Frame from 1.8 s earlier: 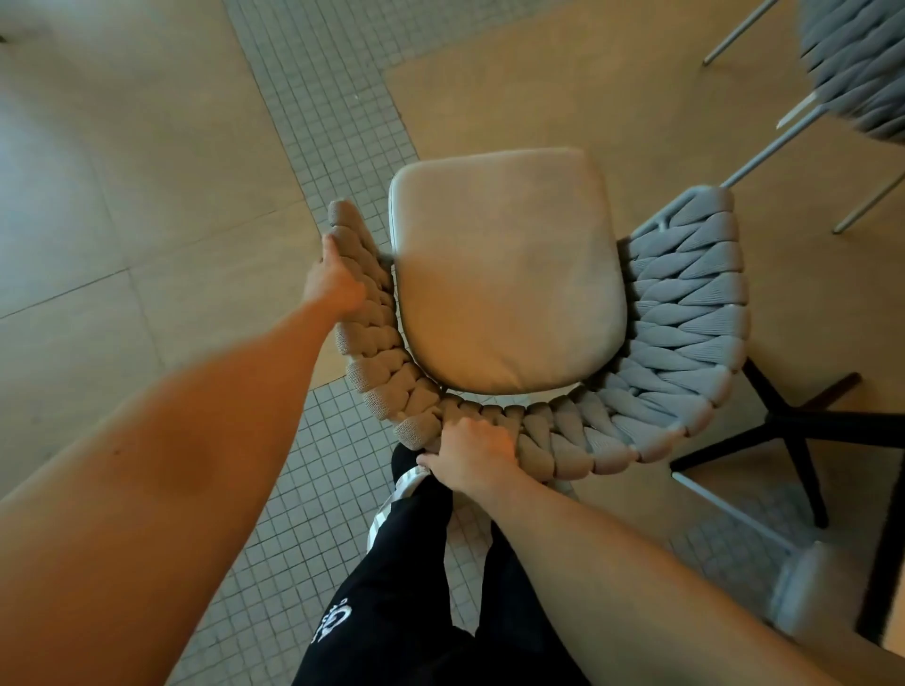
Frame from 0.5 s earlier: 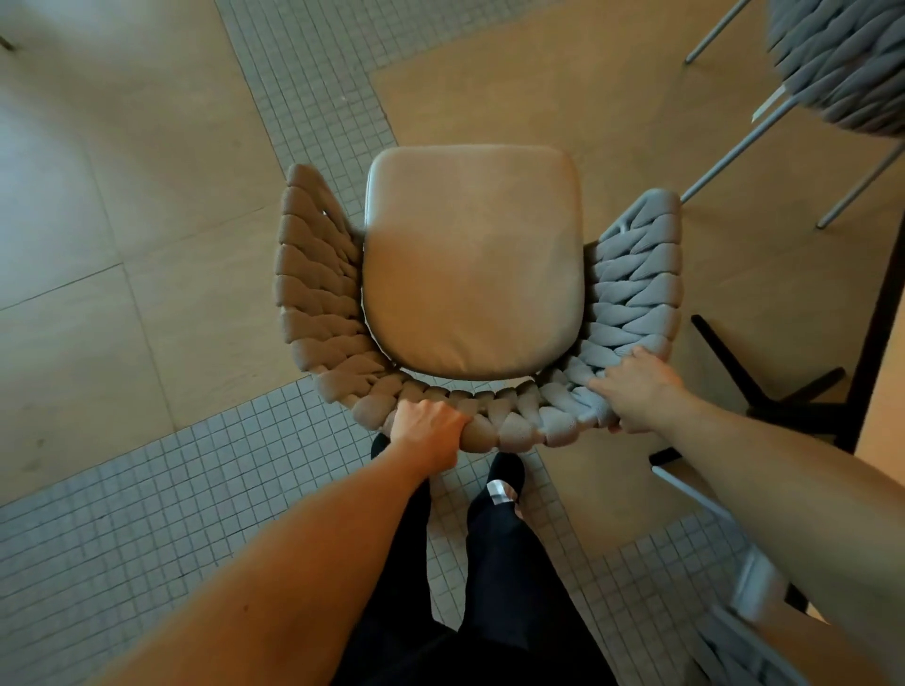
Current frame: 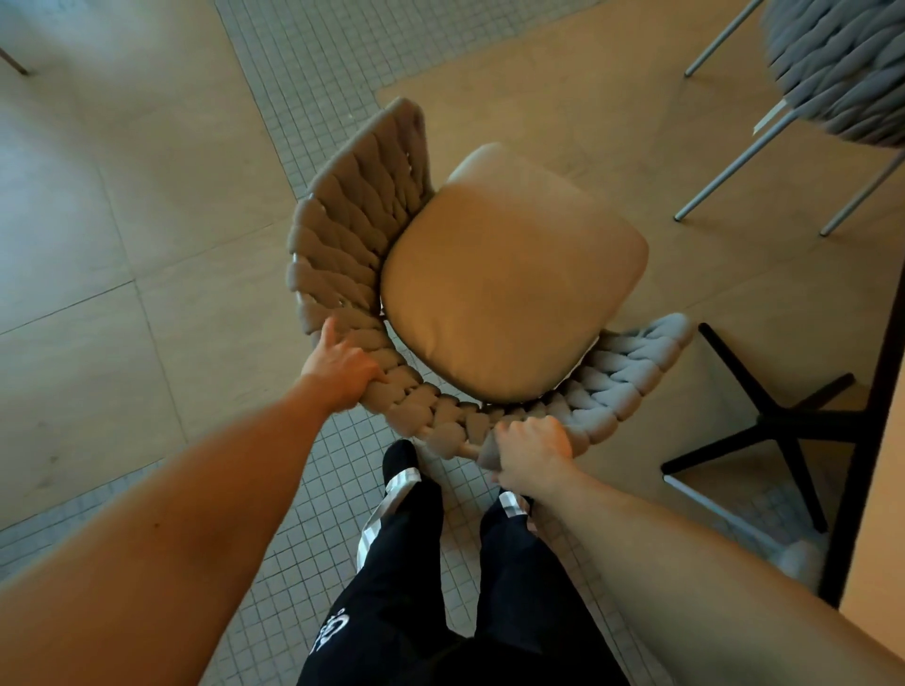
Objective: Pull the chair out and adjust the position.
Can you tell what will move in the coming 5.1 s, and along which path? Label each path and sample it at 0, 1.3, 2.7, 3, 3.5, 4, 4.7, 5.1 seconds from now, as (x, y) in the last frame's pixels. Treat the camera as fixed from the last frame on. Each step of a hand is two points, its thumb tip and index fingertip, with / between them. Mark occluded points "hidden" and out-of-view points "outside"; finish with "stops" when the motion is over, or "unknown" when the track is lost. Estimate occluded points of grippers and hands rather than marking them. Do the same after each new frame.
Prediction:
woven-back chair: (481, 304) (483, 289) (481, 280) (482, 278) stops
left hand: (363, 384)/(382, 378) (506, 453)/(513, 431) (346, 369)/(370, 351) (374, 386)/(386, 353) (354, 328)/(354, 328) (237, 259)/(248, 219) (237, 144)/(274, 115) (303, 128)/(351, 112)
right hand: (486, 469)/(506, 429) (624, 409)/(616, 374) (442, 443)/(477, 416) (448, 436)/(485, 404) (405, 388)/(452, 349) (270, 319)/(340, 288) (263, 228)/(351, 240) (295, 211)/(378, 243)

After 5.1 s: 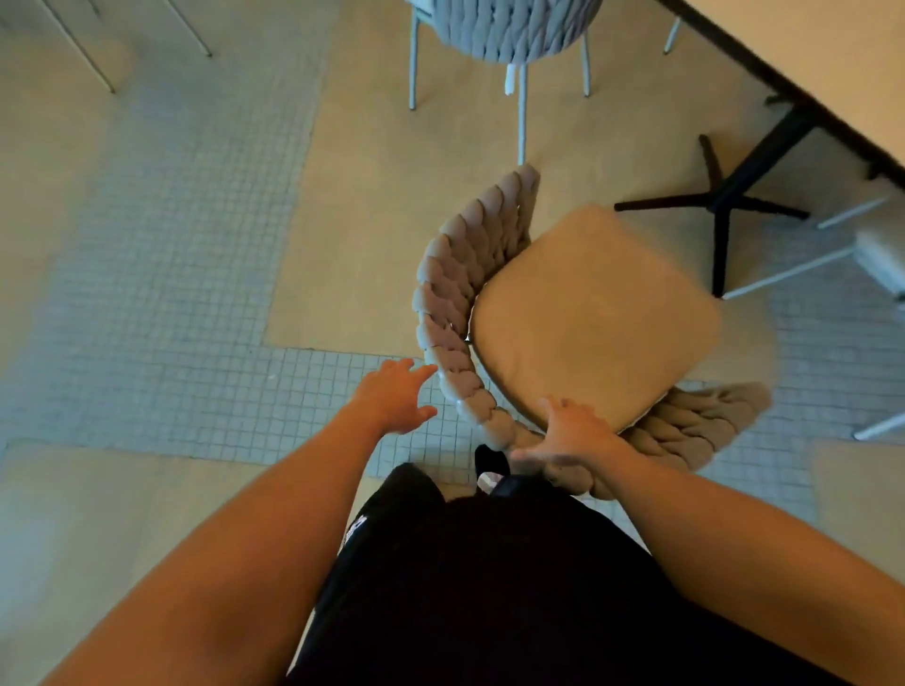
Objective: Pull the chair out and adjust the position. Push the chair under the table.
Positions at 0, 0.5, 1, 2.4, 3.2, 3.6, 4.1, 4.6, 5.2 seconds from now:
woven-back chair: (573, 332) (573, 332) (562, 343) (652, 265) (648, 274) (658, 258) stops
left hand: (436, 408)/(434, 361) (428, 394)/(461, 354) (439, 363)/(455, 366) (574, 250)/(584, 251) (573, 264)/(590, 252) (581, 234)/(584, 231) (522, 194)/(522, 168) (446, 120)/(444, 99) (415, 24)/(417, 7)
right hand: (508, 456)/(542, 404) (483, 464)/(537, 432) (516, 466)/(522, 445) (659, 335)/(660, 320) (639, 335)/(656, 318) (630, 310)/(656, 291) (588, 242)/(614, 235) (508, 152)/(531, 135) (473, 51)/(499, 33)

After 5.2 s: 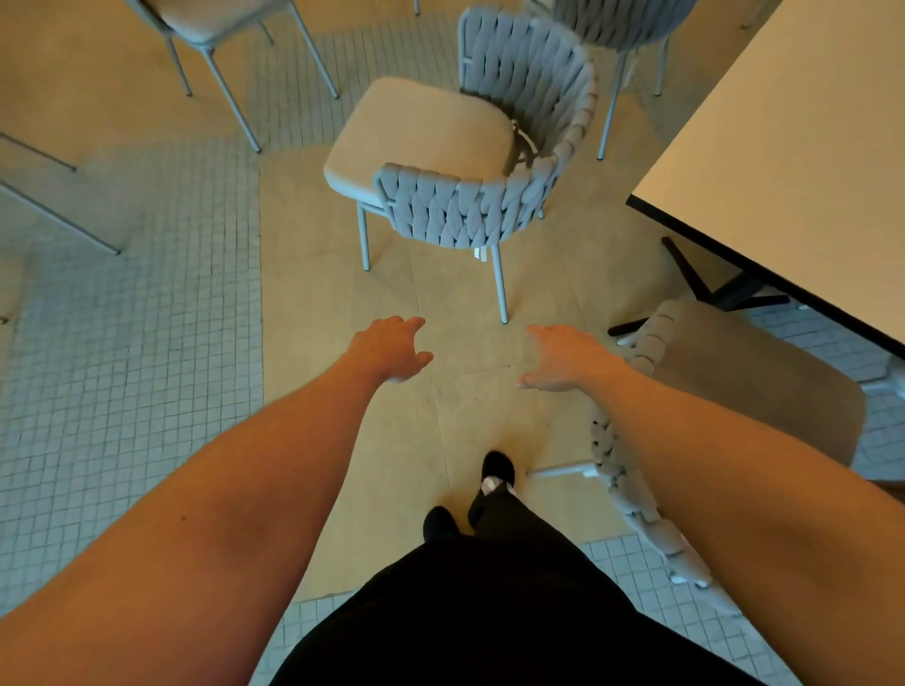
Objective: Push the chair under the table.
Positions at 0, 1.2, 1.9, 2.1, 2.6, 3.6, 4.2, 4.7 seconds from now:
beige seat cushion: (420, 139) (420, 139) (420, 139) (420, 139) (418, 132) (438, 121) stops
left hand: (429, 353)/(418, 317) (423, 142)/(403, 163) (418, 158)/(401, 188) (425, 167)/(409, 192) (407, 174)/(387, 185) (348, 120)/(326, 112) (431, 169)/(409, 165) (471, 200)/(452, 198)
right hand: (515, 380)/(527, 332) (506, 164)/(517, 146) (527, 187)/(525, 172) (537, 191)/(528, 177) (507, 190)/(514, 181) (382, 191)/(408, 194) (486, 196)/(481, 184) (547, 178)/(529, 165)

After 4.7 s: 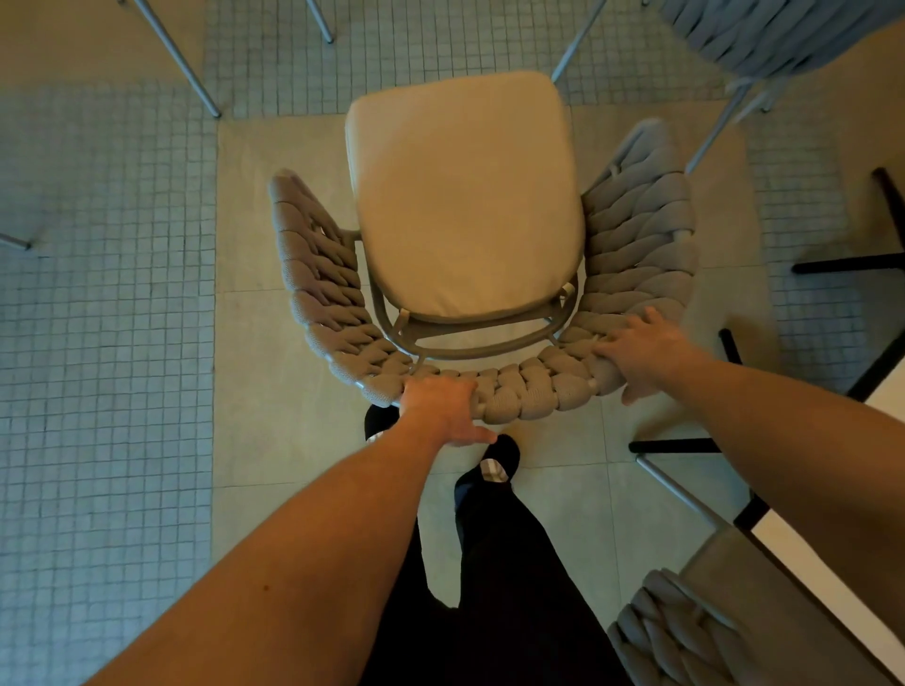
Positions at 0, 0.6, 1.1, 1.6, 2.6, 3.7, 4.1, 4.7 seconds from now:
woven-back chair: (474, 255) (477, 249) (467, 231) (455, 216) (473, 215) (506, 131) stops
beige seat cushion: (467, 195) (482, 196) (523, 203) (524, 203) (532, 205) (559, 227) stops
left hand: (494, 436)/(466, 395) (403, 391)/(422, 373) (324, 292)/(339, 288) (313, 311)/(340, 283) (463, 402)/(473, 373) (339, 140)/(368, 148) (343, 135)/(372, 145) (332, 128)/(358, 133)
right hand: (617, 404)/(591, 349) (561, 398)/(566, 382) (417, 399)/(449, 377) (405, 411)/(428, 368) (571, 366)/(578, 319) (391, 250)/(435, 267) (393, 246)/(435, 266) (381, 220)/(431, 243)

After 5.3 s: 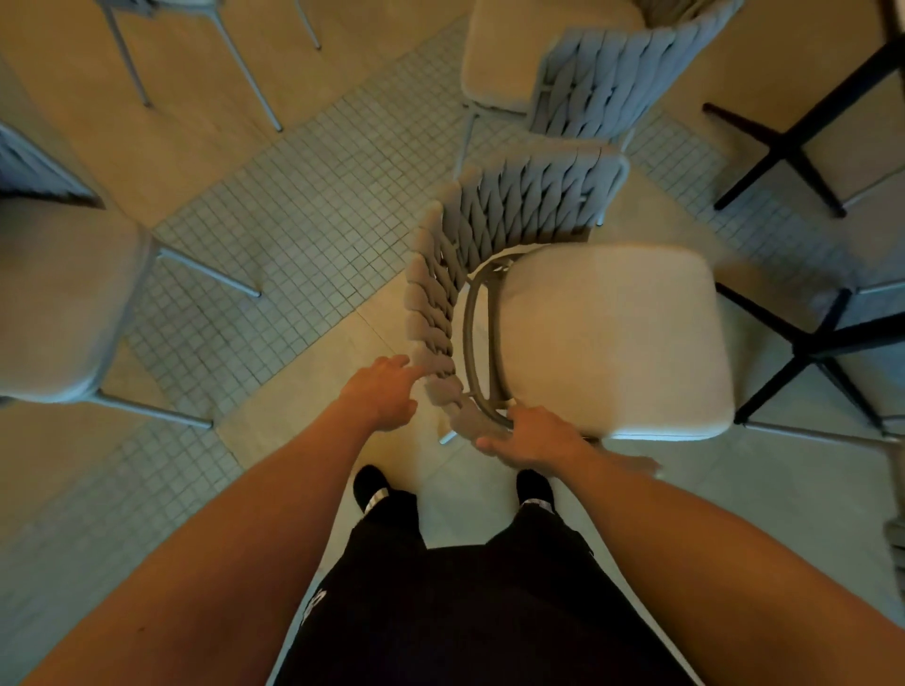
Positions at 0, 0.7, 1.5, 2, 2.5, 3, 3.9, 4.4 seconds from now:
woven-back chair: (559, 318) (559, 318) (554, 302) (549, 299) (548, 296) (535, 298) stops
beige seat cushion: (615, 341) (615, 341) (615, 341) (603, 329) (600, 334) (568, 332) (568, 298) (573, 296)
left hand: (413, 400)/(424, 364) (366, 300)/(392, 272) (478, 256)/(502, 260) (506, 289)/(504, 299) (507, 320)/(505, 322) (470, 318)/(471, 322) (416, 256)/(426, 267) (424, 251)/(432, 266)
right hand: (474, 440)/(509, 414) (415, 376)/(463, 376) (399, 326)/(449, 348) (402, 346)/(441, 357) (410, 353)/(441, 357) (411, 354)/(439, 358) (405, 351)/(438, 358) (412, 349)/(443, 355)

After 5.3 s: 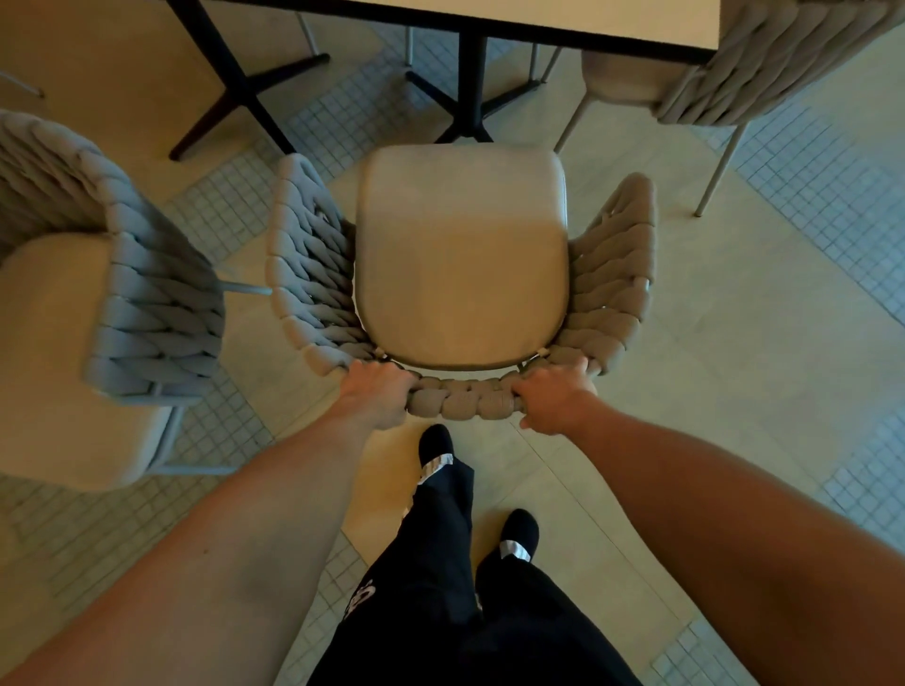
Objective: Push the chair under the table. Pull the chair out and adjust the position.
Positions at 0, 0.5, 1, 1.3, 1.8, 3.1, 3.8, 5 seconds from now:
woven-back chair: (461, 287) (461, 237) (464, 242) (464, 240) (462, 226) stops
woven-back chair: (92, 318) (92, 318) (92, 318) (92, 318) (92, 318) (92, 318) (72, 301) (49, 308)
beige seat cushion: (461, 255) (461, 198) (463, 201) (463, 201) (469, 189) (469, 189) (469, 189) hidden
left hand: (397, 400)/(411, 389) (381, 315)/(407, 313) (383, 321)/(406, 318) (386, 331)/(400, 312) (328, 326)/(315, 292) (53, 346)/(90, 374) (97, 339)/(129, 382) outside
right hand: (517, 419)/(523, 394) (494, 343)/(503, 325) (498, 349)/(501, 327) (494, 352)/(493, 317) (433, 330)/(423, 286) (111, 266)/(77, 236) (139, 197)/(101, 214) (1, 392)/(35, 354)

